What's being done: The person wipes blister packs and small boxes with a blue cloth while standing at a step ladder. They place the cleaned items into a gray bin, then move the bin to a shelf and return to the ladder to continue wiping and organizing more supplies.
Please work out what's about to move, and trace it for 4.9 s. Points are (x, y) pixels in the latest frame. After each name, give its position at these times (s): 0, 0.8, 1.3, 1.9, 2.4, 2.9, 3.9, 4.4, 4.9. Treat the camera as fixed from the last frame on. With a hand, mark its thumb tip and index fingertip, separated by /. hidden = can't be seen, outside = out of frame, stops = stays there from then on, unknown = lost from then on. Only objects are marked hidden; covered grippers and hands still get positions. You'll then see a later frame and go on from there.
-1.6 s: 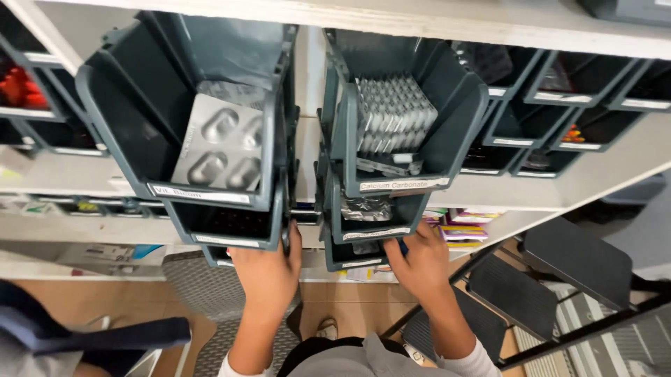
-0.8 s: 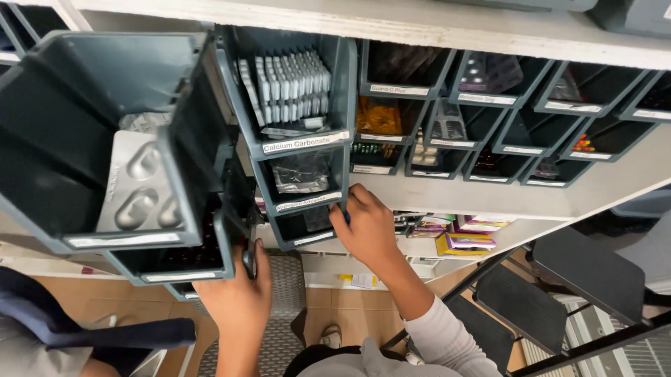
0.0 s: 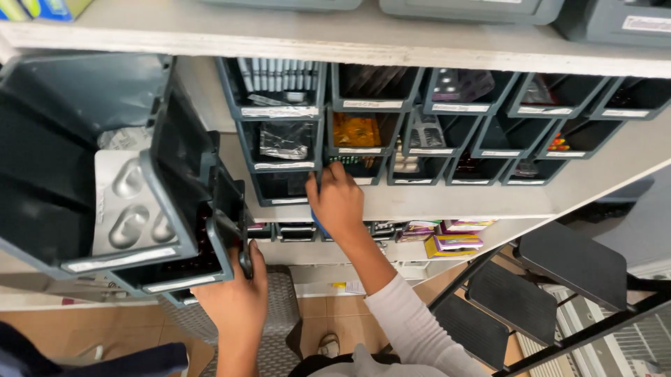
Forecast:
stack of gray bins labeled Calcium Carbonate: (281, 128) (280, 131) (278, 126) (278, 126) (316, 102) hidden hidden hidden hidden
gray bin with large silver blister packs: (94, 168) (100, 172) (146, 145) (142, 148) (201, 164) (430, 171) (653, 253) (628, 240) (627, 237)
gray bin with dark pills: (178, 264) (190, 251) (197, 237) (205, 234) (260, 250) (469, 274) (603, 286) (580, 261) (589, 263)
gray bin for red and dark pill packs: (194, 293) (201, 288) (198, 278) (216, 266) (285, 253) (394, 265) (549, 283) (535, 265) (550, 268)
blue cloth: (320, 225) (333, 225) (323, 212) (334, 216) (379, 250) (579, 301) outside outside (637, 314)
left hand: (253, 245)/(238, 244) (258, 243)/(241, 241) (269, 236)/(257, 232) (277, 230)/(261, 226) (318, 256)/(304, 248) (478, 288)/(477, 269) (629, 309)/(640, 294) (601, 287)/(605, 279) (588, 295)/(601, 276)
right hand: (311, 176)/(322, 182) (310, 179)/(326, 176) (313, 165)/(322, 170) (314, 172)/(335, 180) (365, 227)/(370, 210) (561, 279)/(568, 253) outside outside (637, 277)/(662, 280)

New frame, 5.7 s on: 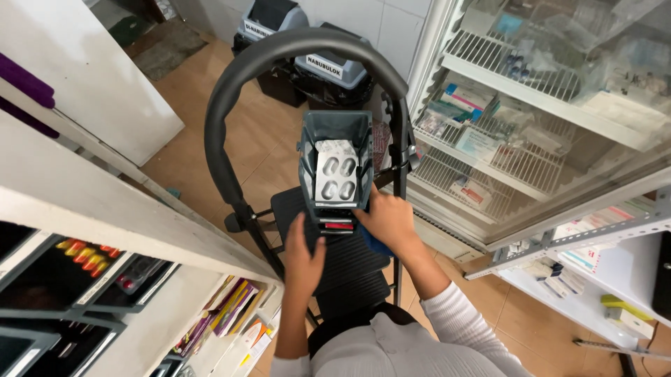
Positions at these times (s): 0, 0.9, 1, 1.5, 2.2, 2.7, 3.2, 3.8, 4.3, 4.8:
gray bin with large silver blister packs: (337, 162) (439, 209) (447, 223) (420, 257) (378, 253) (406, 254) (399, 282) (387, 276) hidden hidden
gray bin with dark pills: (335, 214) (388, 211) (396, 226) (392, 267) (360, 261) stops
blue cloth: (373, 240) (437, 279) (442, 290) (425, 293) (407, 297) (430, 304) (424, 320) (408, 307) (391, 312) (396, 299)
left hand: (319, 238)/(299, 215) (376, 250)/(364, 213) (398, 267)/(383, 217) (401, 277)/(393, 248) (354, 276)/(349, 252) (348, 262)/(348, 258) (350, 266)/(350, 257) (346, 276)/(350, 272) (324, 269)/(329, 260) (361, 215)/(353, 193)
right hand: (354, 209)/(370, 184) (434, 255)/(442, 227) (439, 265)/(446, 238) (433, 296)/(437, 285) (392, 271)/(404, 260) (421, 275)/(432, 268) (414, 292)/(420, 288) (398, 281)/(401, 278) (391, 286)/(392, 282) (392, 275)/(398, 265)

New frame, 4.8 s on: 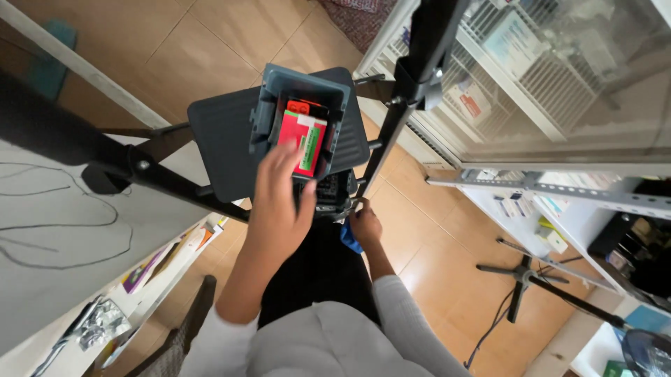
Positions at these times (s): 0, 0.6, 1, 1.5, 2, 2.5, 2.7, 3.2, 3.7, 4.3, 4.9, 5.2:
gray bin for red and dark pill packs: (300, 123) (300, 123) (305, 130) (306, 132) (306, 131) (306, 142) (307, 141) (312, 137) (309, 133) (310, 134) (311, 137) (316, 134)
blue cloth: (351, 236) (380, 237) (333, 249) (314, 221) (315, 216) (323, 215) (324, 215) (329, 214) stops
red and green medicine box: (302, 142) (305, 140) (312, 155) (310, 152) (307, 146) (217, 132) (226, 143) (220, 144) stops
bunch of dark pill blister packs: hidden hidden hidden hidden hidden (309, 157) (309, 157) (309, 157) (314, 133) (306, 135) (212, 134) (210, 150)
orange pill blister pack: (299, 108) (299, 108) (299, 108) (299, 108) (299, 108) (299, 108) (299, 108) (312, 123) (323, 136) (315, 123) (238, 149) (241, 154)
left hand: (310, 184)/(300, 152) (303, 156)/(303, 118) (296, 162)/(301, 124) (304, 172)/(307, 131) (303, 175)/(305, 138) (211, 159)/(176, 121) (214, 154)/(196, 127) (318, 155)/(311, 115) (320, 157)/(322, 135) (316, 150)/(319, 130) (247, 172)/(237, 144) (287, 168)/(282, 144)
right hand: (351, 210)/(360, 200) (391, 216)/(397, 203) (333, 227)/(336, 208) (307, 195)/(311, 177) (310, 193)/(313, 174) (319, 194)/(321, 171) (322, 193)/(328, 168) (330, 190)/(334, 175) (327, 188)/(333, 175) (328, 187)/(335, 173) stops

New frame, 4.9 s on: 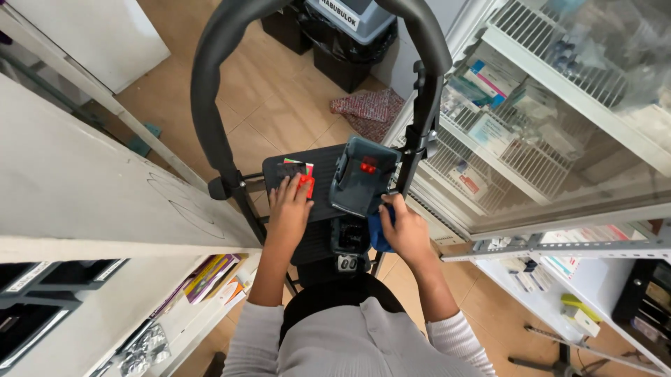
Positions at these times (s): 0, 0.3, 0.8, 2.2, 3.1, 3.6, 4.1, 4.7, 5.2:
blue cloth: (380, 229) (379, 228) (379, 227) (409, 203) (408, 198) (382, 237) (383, 226) (410, 252) (426, 203)
small red pill blister piece: (368, 167) (368, 167) (368, 167) (380, 212) (358, 233) (356, 228) (354, 224) (344, 217) (369, 236)
left hand: (311, 204)/(306, 182) (352, 191)/(351, 173) (369, 184)/(369, 168) (374, 216)/(392, 207) (345, 229)/(359, 215) (359, 233)/(364, 206) (352, 239)/(357, 216) (343, 225)/(347, 207) (367, 239)/(374, 227)
right hand: (381, 209)/(386, 198) (380, 208)/(385, 197) (379, 205)/(385, 196) (384, 215)/(400, 199) (387, 196)/(397, 184) (358, 246)/(368, 238) (363, 232)/(373, 229) (384, 257)/(402, 261) (408, 201)/(423, 199)

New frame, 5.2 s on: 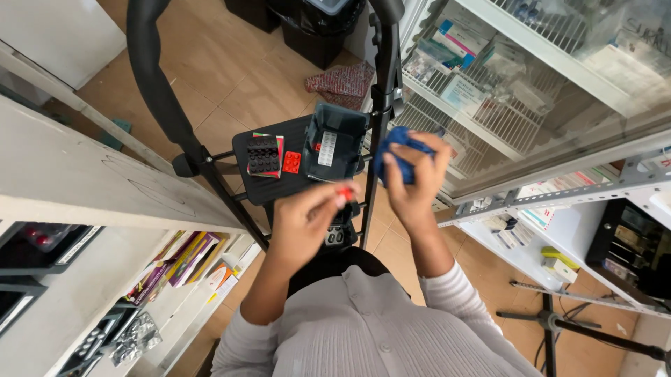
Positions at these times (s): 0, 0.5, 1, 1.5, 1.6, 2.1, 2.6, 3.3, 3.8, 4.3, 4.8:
blue cloth: (397, 155) (401, 186) (382, 188) (376, 176) (379, 171) (354, 195) (362, 199) (354, 183) (374, 160) (380, 178) (378, 183)
small red pill blister piece: (345, 194) (347, 169) (350, 145) (350, 145) (350, 145) (350, 145) (350, 145) (350, 145) (350, 145) hidden hidden
silver-backed strip of dark pills: (327, 148) (327, 140) (338, 147) (355, 159) (357, 178) (339, 164) hidden hidden (344, 181) (350, 156) (347, 152)
left hand: (342, 196)/(349, 183) (332, 163)/(342, 137) (326, 162)/(331, 132) (351, 190)/(349, 158) (352, 198)/(353, 169) (328, 189)/(320, 152) (344, 200)/(355, 172) (318, 192)/(342, 176) (339, 196)/(340, 171) (338, 164)/(338, 139) (327, 161)/(329, 150)
right hand: (381, 156)/(394, 151) (389, 186)/(397, 178) (368, 191)/(375, 182) (355, 173)/(364, 165) (357, 170)/(366, 162) (337, 201)/(344, 193) (345, 209)/(359, 196) (331, 189)/(342, 182) (355, 162)/(364, 154) (365, 178)/(373, 168) (362, 183)/(370, 174)

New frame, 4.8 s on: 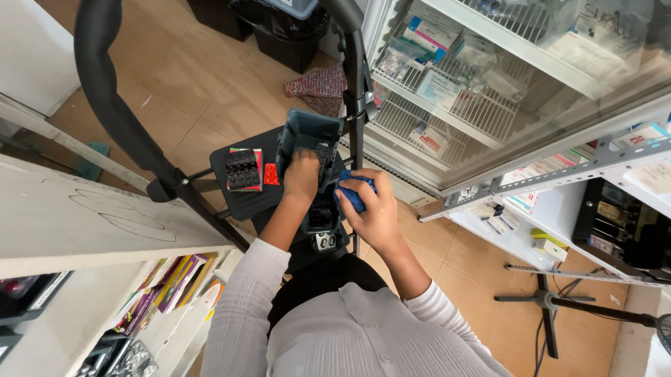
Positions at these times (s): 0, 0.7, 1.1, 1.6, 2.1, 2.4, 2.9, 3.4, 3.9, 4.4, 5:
blue cloth: (354, 193) (351, 191) (344, 203) (337, 212) (334, 222) (341, 216) (342, 191) (362, 178) (361, 186) (348, 194) (338, 199)
orange pill blister pack: (272, 174) (272, 174) (272, 174) (272, 174) (272, 174) (272, 174) (272, 174) (272, 174) (272, 174) (272, 174) (286, 192)
single red pill blister piece: hidden (331, 185) (324, 194) (316, 194) (319, 189) (315, 189) (324, 193) (331, 180) (323, 173) (315, 166) (315, 166)
left hand: (308, 169)/(309, 158) (330, 190)/(333, 181) (323, 194)/(325, 184) (316, 193)/(320, 183) (313, 191)/(315, 181) (310, 190)/(311, 167) (320, 196)/(323, 187) (327, 181)/(330, 173) (303, 160)/(299, 152) (269, 188)/(267, 165) (286, 198)/(281, 186)
right hand: (339, 193)/(345, 184) (337, 189)/(348, 180) (334, 203)/(341, 195) (324, 219)/(333, 210) (320, 230)/(325, 222) (326, 224)/(332, 215) (328, 196)/(335, 190) (349, 177)/(357, 172) (351, 185)/(356, 179) (338, 197)/(343, 189) (327, 203)/(330, 193)

